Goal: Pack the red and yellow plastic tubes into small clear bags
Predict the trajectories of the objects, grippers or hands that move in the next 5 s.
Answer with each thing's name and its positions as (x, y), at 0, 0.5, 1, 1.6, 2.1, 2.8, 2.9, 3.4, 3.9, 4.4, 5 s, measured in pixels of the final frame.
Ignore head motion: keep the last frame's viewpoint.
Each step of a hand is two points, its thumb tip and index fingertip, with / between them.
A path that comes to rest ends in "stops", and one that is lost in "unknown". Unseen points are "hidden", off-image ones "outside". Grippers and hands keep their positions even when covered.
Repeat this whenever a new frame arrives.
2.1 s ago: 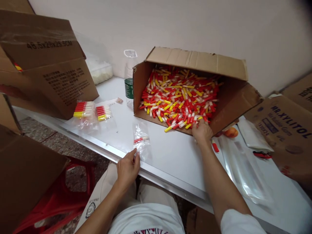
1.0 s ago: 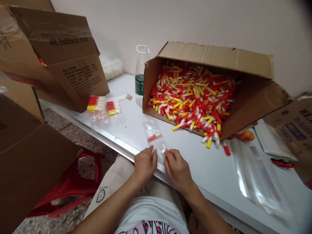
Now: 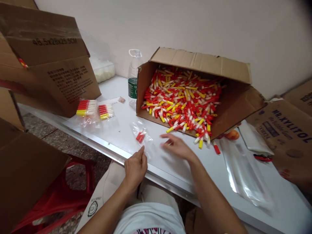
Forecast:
red and white plastic tube: (142, 138) (141, 137) (145, 141) (142, 141) (143, 136) (141, 133) (141, 132) (142, 136) (142, 137) (144, 131) (145, 134)
red and white plastic tube: hidden (173, 142) (154, 154) (145, 145) (143, 138) (141, 136) (141, 135) (143, 139) (144, 140) (144, 135) (146, 137)
red and white plastic tube: hidden hidden hidden hidden hidden hidden (196, 140) (152, 151) (146, 144) (145, 138) (147, 140)
red and white plastic tube: (216, 148) (216, 148) (216, 148) (216, 148) (216, 148) (216, 148) (216, 148) (216, 148) (216, 148) (192, 152) (155, 157)
left hand: (142, 154)/(143, 147) (143, 150)/(141, 143) (149, 156)/(149, 150) (147, 157)/(151, 150) (145, 158)/(148, 151) (140, 153)/(140, 148) (141, 151)/(140, 146) (149, 155)/(149, 148) (150, 162)/(153, 152) (138, 152)/(137, 146) (145, 153)/(145, 147)
right hand: (162, 142)/(161, 135) (176, 143)/(172, 139) (155, 158)/(153, 155) (148, 149)/(144, 143) (142, 142)/(147, 141) (198, 132)/(202, 132) (199, 132)/(201, 130) (156, 157)/(153, 151) (148, 147)/(151, 141) (206, 144)/(209, 142) (157, 160)/(153, 156)

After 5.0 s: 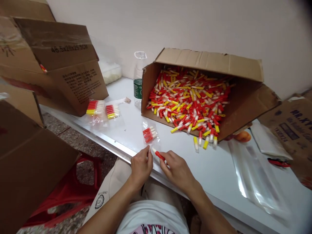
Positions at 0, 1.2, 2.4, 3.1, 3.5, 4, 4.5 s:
red and white plastic tube: (158, 155) (147, 138) (149, 138) stops
yellow and white plastic tube: (196, 144) hidden (150, 142) stops
red and white plastic tube: hidden hidden hidden (178, 145) (161, 163) (157, 153) (155, 149)
right hand: (161, 158)/(157, 155) (190, 137)/(193, 134) (151, 148)/(152, 139) (183, 148)/(179, 142) (165, 163)/(159, 158) (156, 160)/(153, 156) (156, 156)/(152, 156)

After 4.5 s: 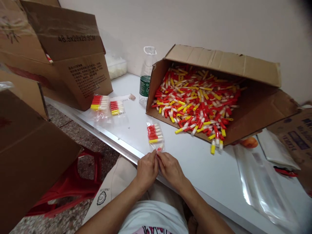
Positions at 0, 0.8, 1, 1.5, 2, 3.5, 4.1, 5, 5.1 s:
small clear plastic bag: (156, 136) (155, 137) (155, 136) (156, 136) (157, 136) (158, 139) (157, 142) (155, 159) (155, 159)
red and white plastic tube: (154, 130) (154, 130) (152, 129) (154, 129) (155, 130) (154, 131) (154, 135) (153, 149) (153, 148)
red and white plastic tube: (155, 133) (154, 133) (153, 132) (155, 132) (155, 132) (155, 134) (155, 138) (153, 152) (154, 152)
red and white plastic tube: (155, 135) (155, 135) (154, 135) (155, 135) (156, 135) (156, 137) (156, 140) (154, 156) (155, 155)
red and white plastic tube: (156, 138) (156, 138) (155, 137) (156, 137) (157, 137) (157, 139) (157, 143) (154, 158) (155, 159)
yellow and white plastic tube: (156, 140) (156, 141) (155, 141) (156, 139) (158, 140) (158, 142) (157, 146) (155, 162) (156, 162)
red and white plastic tube: (159, 150) (159, 150) (160, 150) (180, 130) (179, 143) (182, 157) hidden hidden hidden
yellow and white plastic tube: hidden hidden hidden hidden (189, 158) (159, 145) (158, 149) (156, 166) (156, 167)
yellow and white plastic tube: (181, 130) (181, 130) (181, 130) (181, 130) (181, 130) (182, 154) hidden hidden hidden
left hand: (155, 158)/(157, 151) (155, 155)/(157, 149) (153, 155)/(155, 149) (154, 154)/(156, 149) (156, 153)/(157, 147) (159, 159)/(162, 154) (158, 162)/(159, 153) (157, 167)/(154, 174) (157, 168)/(154, 176)
right hand: (160, 157)/(156, 157) (160, 157)/(157, 153) (161, 156)/(157, 153) (200, 145)/(202, 141) (190, 160)/(187, 155) (182, 159)/(184, 158) (162, 146)/(162, 153) (161, 161)/(157, 171) (160, 162)/(158, 174)

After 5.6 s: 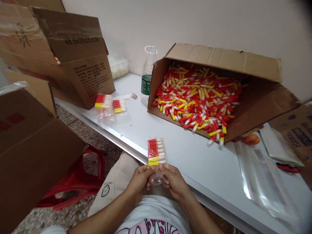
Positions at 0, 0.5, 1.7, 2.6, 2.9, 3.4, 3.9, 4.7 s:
small clear plastic bag: (156, 156) (155, 159) (159, 173) (162, 171) (161, 172) (161, 171) (162, 167) (159, 157)
yellow and white plastic tube: (156, 159) (154, 162) (158, 172) (162, 170) (160, 171) (159, 169) (163, 167) (159, 159)
yellow and white plastic tube: (156, 163) (153, 167) (154, 175) (159, 173) (156, 173) (156, 172) (160, 169) (158, 163)
left hand: (157, 166)/(154, 174) (156, 169)/(154, 174) (157, 175)/(149, 183) (160, 171)/(155, 176) (161, 173)/(159, 175) (160, 168)/(153, 176) (163, 166)/(157, 174) (158, 165)/(157, 171)
right hand: (160, 163)/(161, 172) (164, 161)/(168, 170) (166, 161)/(156, 160) (165, 164)/(155, 162) (165, 165)/(158, 166) (163, 166)/(156, 167) (161, 166)/(154, 165) (160, 164)/(156, 172)

